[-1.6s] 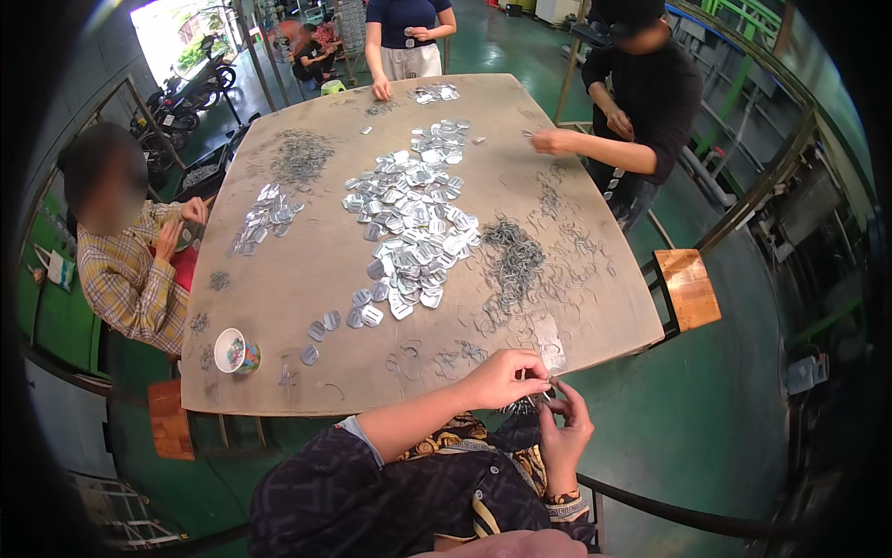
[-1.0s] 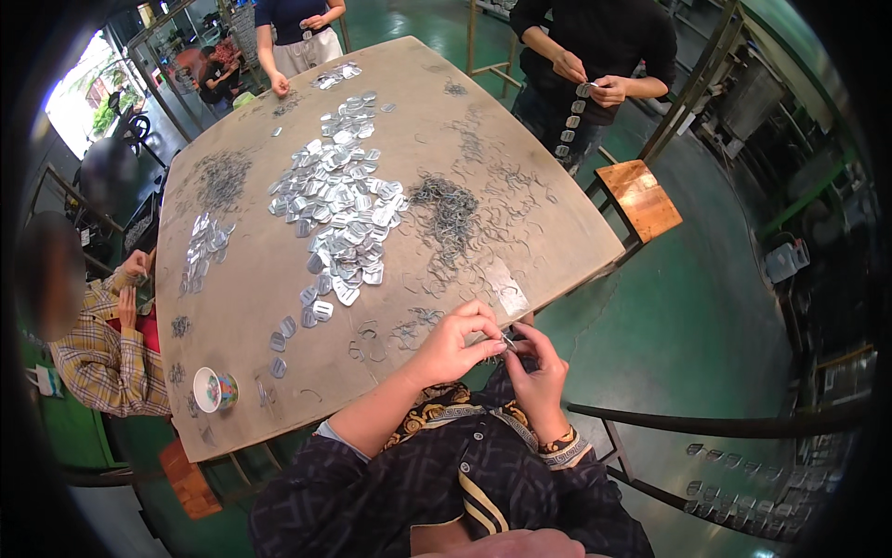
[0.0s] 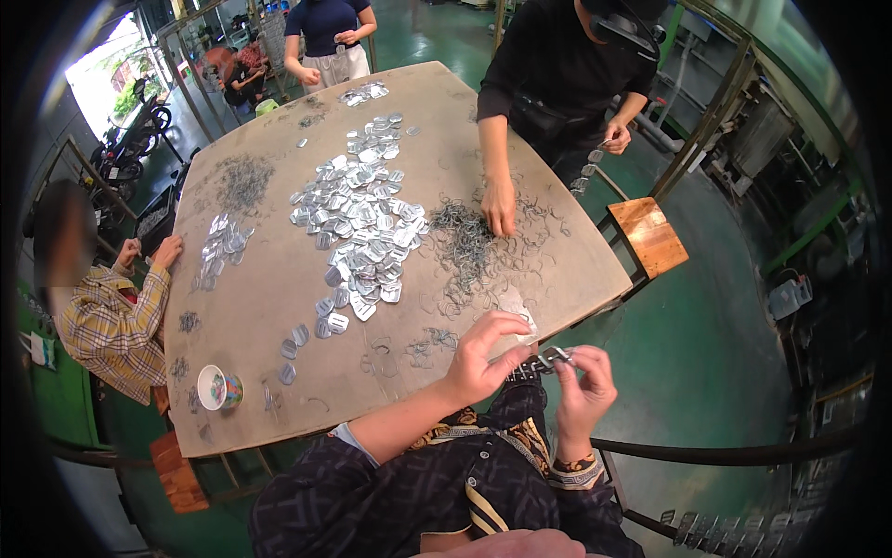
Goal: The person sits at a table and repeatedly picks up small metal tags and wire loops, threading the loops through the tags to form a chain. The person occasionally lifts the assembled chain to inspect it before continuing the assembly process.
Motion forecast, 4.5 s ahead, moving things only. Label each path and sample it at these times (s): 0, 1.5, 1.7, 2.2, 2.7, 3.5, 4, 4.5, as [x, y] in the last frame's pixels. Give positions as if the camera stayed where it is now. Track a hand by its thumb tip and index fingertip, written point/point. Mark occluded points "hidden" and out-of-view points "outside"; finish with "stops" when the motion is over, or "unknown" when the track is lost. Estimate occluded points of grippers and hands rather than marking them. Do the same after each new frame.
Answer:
long chain of metal tags: [537, 365] hidden hidden hidden hidden hidden [790, 515] [779, 513]
left hand: [527, 348]/[524, 332] [484, 350]/[489, 337] [485, 349]/[491, 337] [482, 348]/[489, 335] [482, 348]/[487, 337] [482, 353]/[489, 342] [496, 363]/[498, 354] [490, 359]/[493, 350]

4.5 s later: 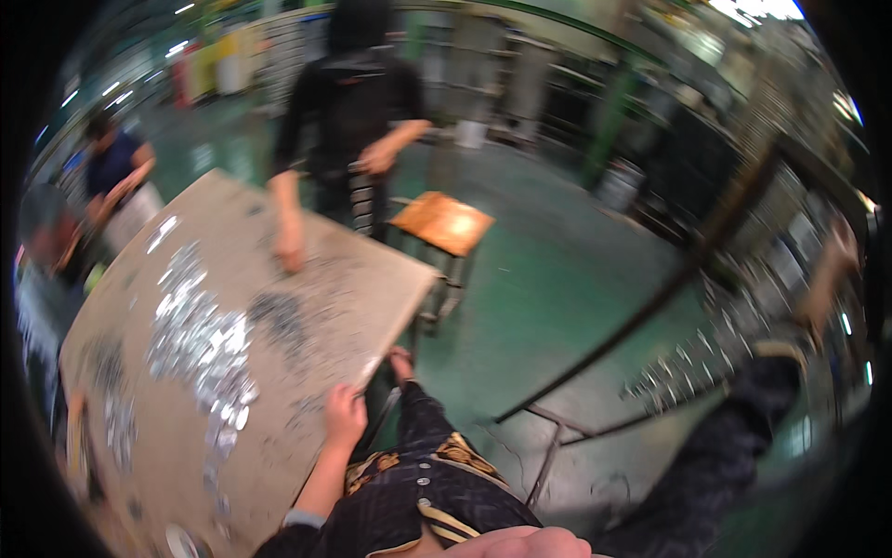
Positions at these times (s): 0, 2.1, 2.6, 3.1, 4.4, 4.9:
pile of wire loops: [279, 318] [279, 318] [279, 318] [279, 318] [307, 323] [317, 321]
left hand: [363, 400]/[359, 393] [284, 414]/[278, 408] [279, 385]/[277, 382] [292, 367]/[290, 366] [297, 313]/[283, 297] [280, 325]/[280, 320]
right hand: [836, 219]/[838, 219] [358, 346]/[360, 323] stops

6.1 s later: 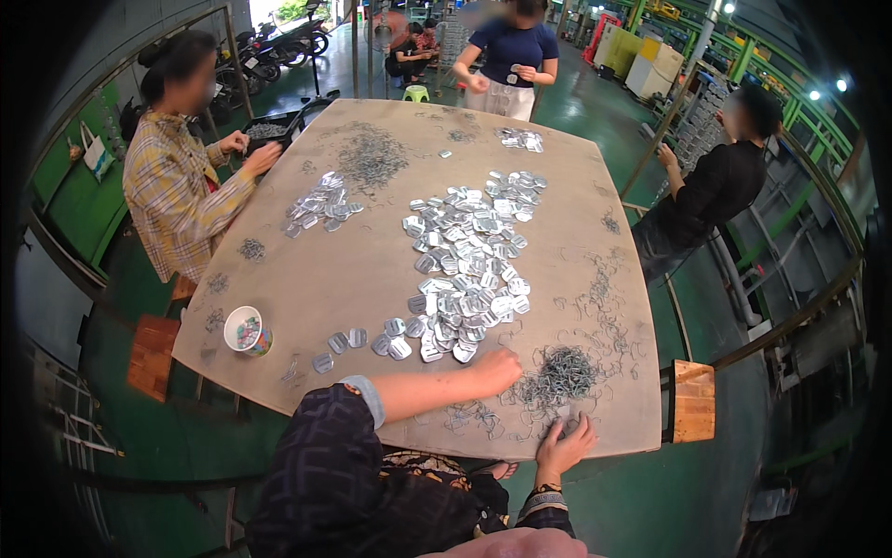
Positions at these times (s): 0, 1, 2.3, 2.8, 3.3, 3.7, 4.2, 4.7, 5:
short chain of metal tags: hidden hidden hidden hidden [512, 319] [501, 345] [483, 359] [457, 355] [453, 357]
left hand: [506, 374]/[506, 373] [463, 364]/[465, 360] [512, 366]/[516, 362] [526, 366]/[527, 359] [493, 373]/[493, 366] [478, 364]/[475, 362] [473, 353]/[472, 347] [454, 348]/[450, 344] [449, 349]/[443, 346]
right hand: [560, 422]/[584, 414] [563, 424]/[585, 417] [515, 339]/[520, 332] [477, 326]/[481, 330] [502, 326]/[506, 310] [501, 355]/[505, 343] [484, 371]/[490, 363] [488, 367]/[491, 358] [484, 339]/[496, 333]

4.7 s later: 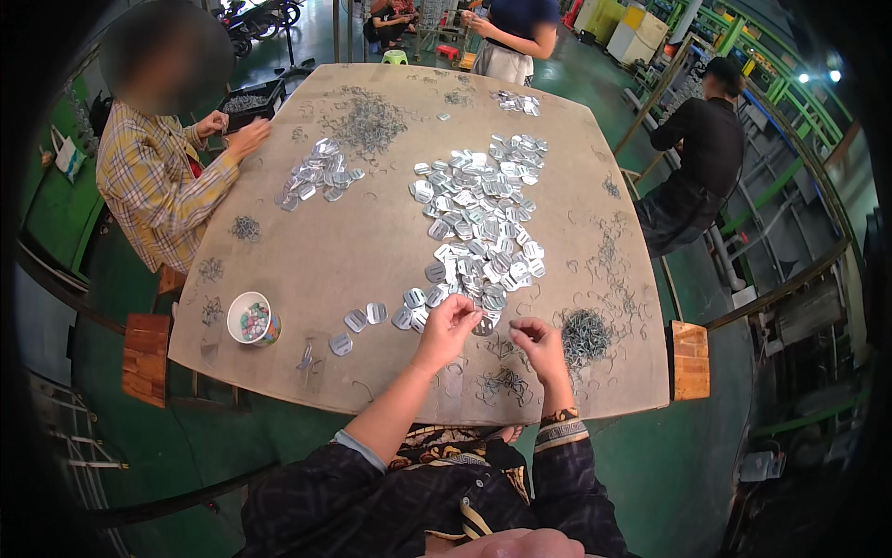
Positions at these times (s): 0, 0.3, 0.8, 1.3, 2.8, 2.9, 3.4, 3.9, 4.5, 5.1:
short chain of metal tags: [484, 324] [479, 326] [510, 312] [544, 310] [508, 330] [501, 323] [480, 331] [519, 323] [550, 326] [595, 322]
left hand: [480, 316]/[476, 313] [475, 318]/[469, 315] [503, 331]/[498, 327] [538, 320]/[534, 310] [502, 321]/[502, 316] [490, 318]/[490, 314] [471, 324]/[471, 320] [507, 336]/[508, 333] [538, 338]/[538, 332] [512, 297]/[507, 295]
right hand: [511, 333]/[512, 324] [500, 305]/[511, 298] [517, 309]/[514, 310] [553, 313]/[553, 308] [524, 334]/[522, 327] [523, 323]/[523, 316] [498, 311]/[501, 304] [527, 310]/[531, 301] [558, 321]/[562, 313] [608, 318]/[613, 312]

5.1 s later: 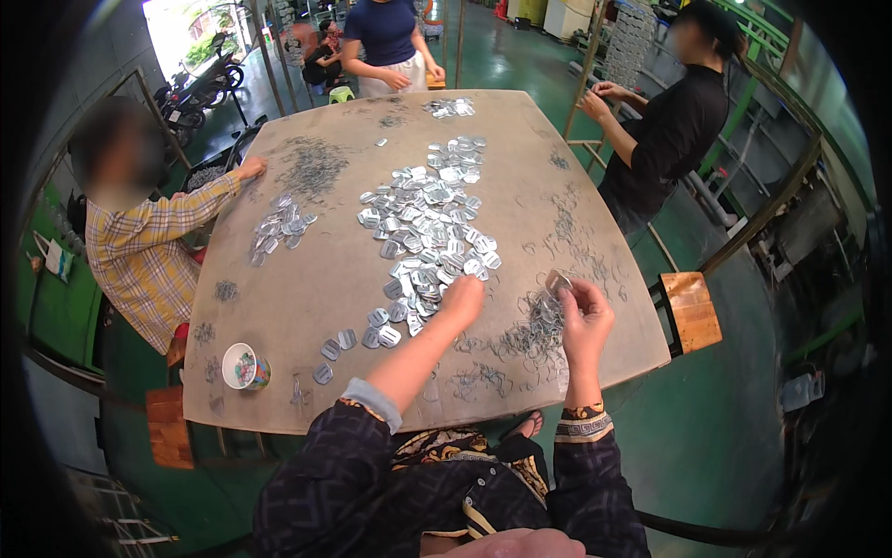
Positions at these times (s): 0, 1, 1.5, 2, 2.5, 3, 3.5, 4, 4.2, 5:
short chain of metal tags: [552, 299] [495, 309] [466, 322] [440, 323] [424, 326] [464, 294] [470, 293] [552, 293] [587, 297] [498, 316]
left hand: [481, 294]/[476, 294] [477, 299]/[472, 292] [456, 302]/[449, 297] [432, 302]/[428, 296] [418, 316]/[412, 309] [459, 312]/[452, 302] [464, 311]/[459, 302] [472, 335]/[470, 332] [463, 343]/[462, 342] [457, 316]/[462, 310]
right hand: [564, 291]/[568, 283] [514, 300]/[518, 292] [476, 308]/[480, 299] [474, 311]/[479, 302] [469, 321]/[471, 305] [476, 290]/[485, 270] [480, 293]/[489, 282] [576, 286]/[586, 277] [599, 294]/[610, 286] [510, 310]/[517, 298]

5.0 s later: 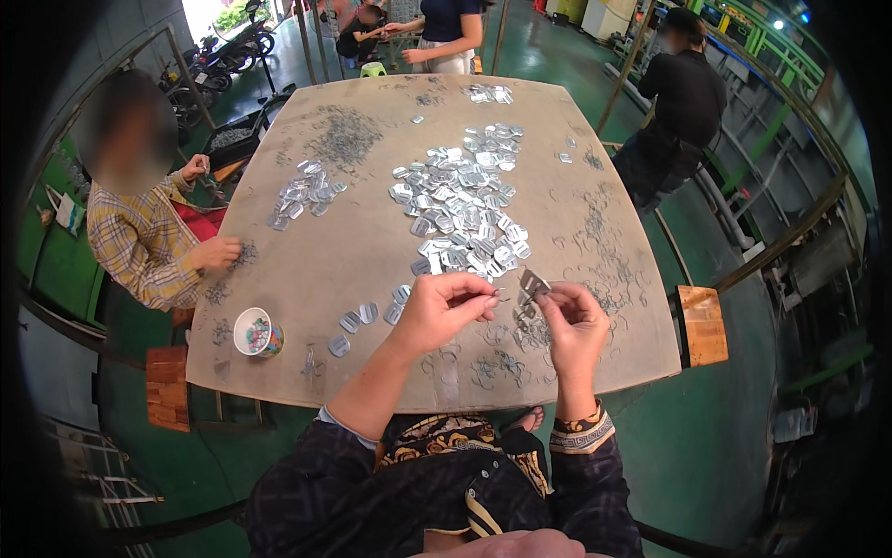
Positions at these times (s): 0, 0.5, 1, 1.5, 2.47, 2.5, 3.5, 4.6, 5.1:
short chain of metal tags: [528, 304] [493, 312] [451, 303] [446, 316] [539, 364] [541, 365] [630, 333] [644, 333] [632, 323]
left hand: [488, 300]/[493, 295] [481, 288]/[481, 281] [442, 287]/[443, 279] [435, 286]/[433, 279] [545, 349]/[546, 336] [547, 350]/[547, 337] [493, 325]/[487, 322] [524, 322]/[524, 323] [519, 314]/[520, 311]
right hand: [540, 299]/[548, 288] [503, 304]/[506, 294] [474, 317]/[481, 296] [480, 308]/[492, 292] [568, 336]/[570, 328] [569, 337]/[571, 329] [655, 329]/[656, 326] [667, 328]/[670, 327] [660, 315]/[659, 315]

